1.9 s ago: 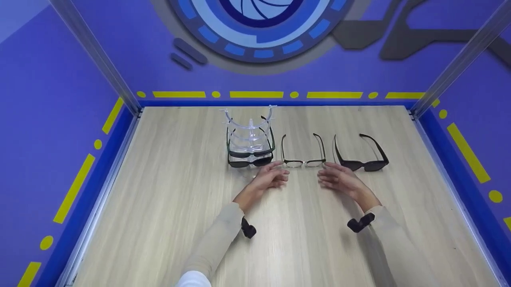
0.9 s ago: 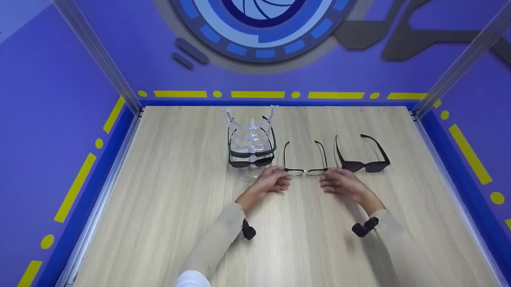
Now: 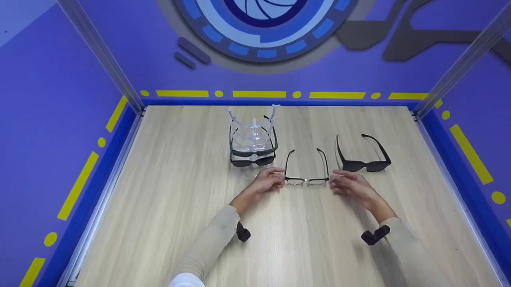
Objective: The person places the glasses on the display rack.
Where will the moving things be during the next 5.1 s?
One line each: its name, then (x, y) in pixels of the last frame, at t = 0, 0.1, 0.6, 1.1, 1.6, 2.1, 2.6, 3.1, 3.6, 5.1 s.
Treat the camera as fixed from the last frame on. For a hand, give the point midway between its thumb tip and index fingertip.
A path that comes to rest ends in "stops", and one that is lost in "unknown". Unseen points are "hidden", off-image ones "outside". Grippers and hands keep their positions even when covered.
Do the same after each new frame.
thin-framed clear eyeglasses: (307, 180) (307, 180) (306, 180) (307, 184) (309, 189) (313, 192) (314, 194) (315, 193) (315, 192) (307, 188)

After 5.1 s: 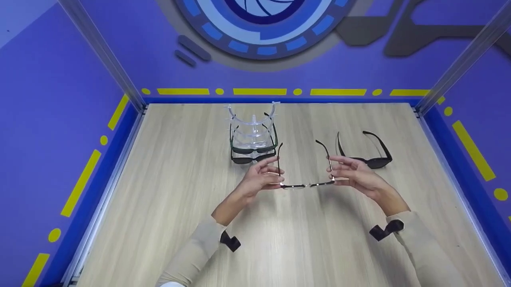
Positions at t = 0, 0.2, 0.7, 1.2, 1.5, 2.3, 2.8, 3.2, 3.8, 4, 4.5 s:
thin-framed clear eyeglasses: (307, 185) (305, 185) (300, 184) (292, 185) (289, 185) (280, 180) (275, 175) (270, 171) (262, 161) (260, 158) (256, 152)
left hand: (283, 172) (281, 171) (275, 171) (266, 172) (262, 172) (253, 167) (249, 162) (243, 160) (237, 150) (236, 147) (233, 142)
right hand: (332, 169) (330, 167) (326, 167) (317, 167) (315, 166) (307, 159) (302, 156) (296, 152) (290, 146) (289, 143) (285, 137)

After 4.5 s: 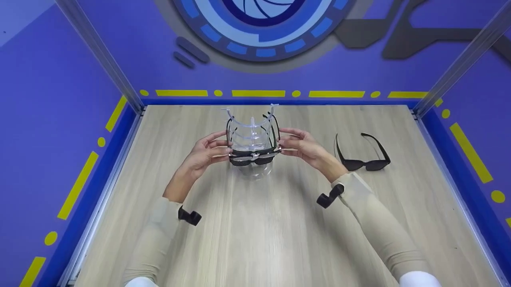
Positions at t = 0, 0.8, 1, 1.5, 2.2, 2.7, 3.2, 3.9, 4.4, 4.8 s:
thin-framed clear eyeglasses: (255, 154) (254, 145) stops
left hand: (231, 145) (230, 136) (230, 134) (231, 133) (230, 134) (228, 135) (223, 141) (231, 156) (248, 169) (260, 174)
right hand: (283, 139) (280, 132) (280, 131) (280, 130) (279, 131) (283, 132) (295, 138) (300, 157) (312, 165) (327, 169)

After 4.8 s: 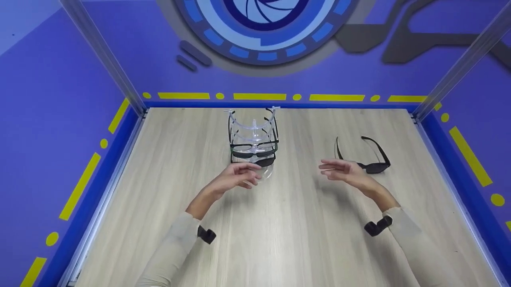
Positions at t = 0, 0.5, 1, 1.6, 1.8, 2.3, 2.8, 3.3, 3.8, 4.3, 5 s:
thick black sunglasses: (366, 167) (366, 167) (366, 167) (366, 167) (366, 167) (366, 167) (366, 167) (366, 167) (365, 166) (366, 171) (360, 177)
left hand: (262, 175) (278, 179) (291, 182) (303, 179) (308, 175) (316, 174) (327, 170) (333, 169) (341, 167) (341, 168) (338, 171)
right hand: (328, 171) (352, 173) (370, 171) (389, 178) (394, 177) (397, 177) (400, 167) (398, 161) (394, 163) (394, 167) (385, 174)

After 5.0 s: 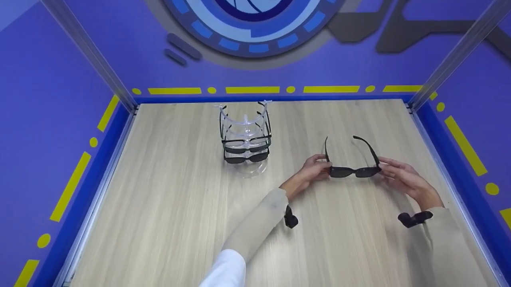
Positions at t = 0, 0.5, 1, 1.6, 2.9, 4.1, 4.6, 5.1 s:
thick black sunglasses: (354, 171) (349, 177) (344, 178) (338, 180) (332, 183) (322, 171) (314, 167) (313, 162)
left hand: (333, 164) (327, 167) (322, 167) (316, 170) (311, 169) (293, 156) (283, 150) (282, 147)
right hand: (380, 166) (375, 171) (370, 171) (365, 172) (361, 172) (353, 158) (345, 150) (344, 145)

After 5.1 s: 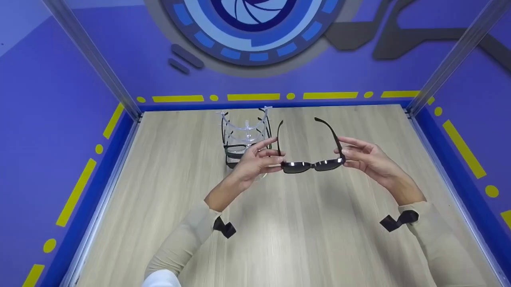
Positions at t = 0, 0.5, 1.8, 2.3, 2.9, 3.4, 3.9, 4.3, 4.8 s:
thick black sunglasses: (312, 165) (306, 155) (281, 147) (270, 144) (261, 141) (254, 137) (248, 132) stops
left hand: (282, 151) (276, 142) (248, 134) (238, 133) (230, 131) (224, 128) (220, 123) stops
right hand: (343, 149) (337, 140) (312, 129) (300, 127) (291, 125) (284, 122) (279, 119) stops

